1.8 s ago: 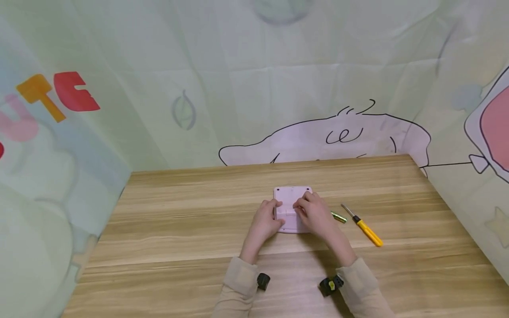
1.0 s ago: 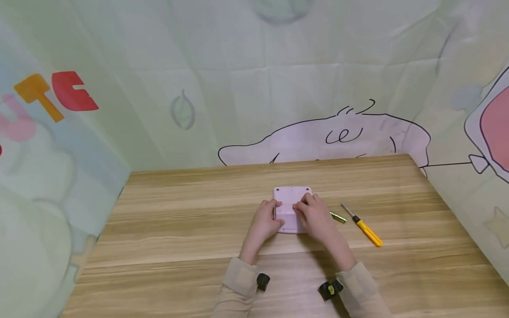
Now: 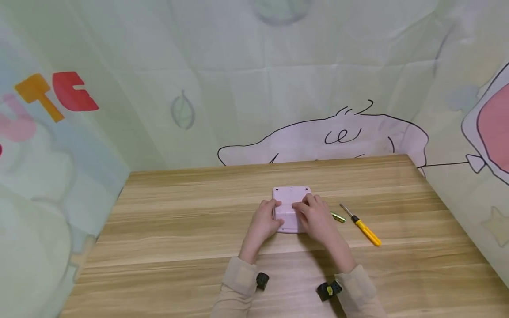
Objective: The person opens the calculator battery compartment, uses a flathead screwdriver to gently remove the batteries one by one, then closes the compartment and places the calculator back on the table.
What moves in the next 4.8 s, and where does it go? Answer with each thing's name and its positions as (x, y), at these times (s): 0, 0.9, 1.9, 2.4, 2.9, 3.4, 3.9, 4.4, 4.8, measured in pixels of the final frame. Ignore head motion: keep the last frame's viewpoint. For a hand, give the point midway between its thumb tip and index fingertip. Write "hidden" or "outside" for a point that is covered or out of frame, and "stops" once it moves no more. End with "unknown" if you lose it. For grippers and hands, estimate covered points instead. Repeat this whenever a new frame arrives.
right hand: (285, 209) (291, 211) (303, 208) stops

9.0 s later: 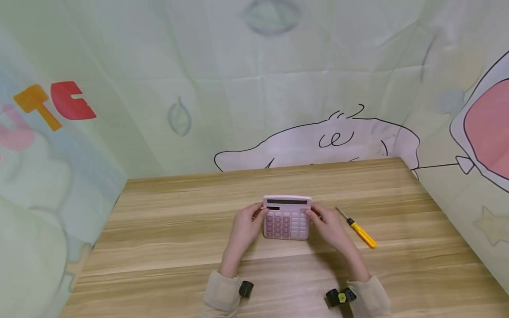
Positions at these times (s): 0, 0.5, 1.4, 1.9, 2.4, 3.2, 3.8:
left hand: (257, 205) (256, 207) (255, 209) (254, 213) stops

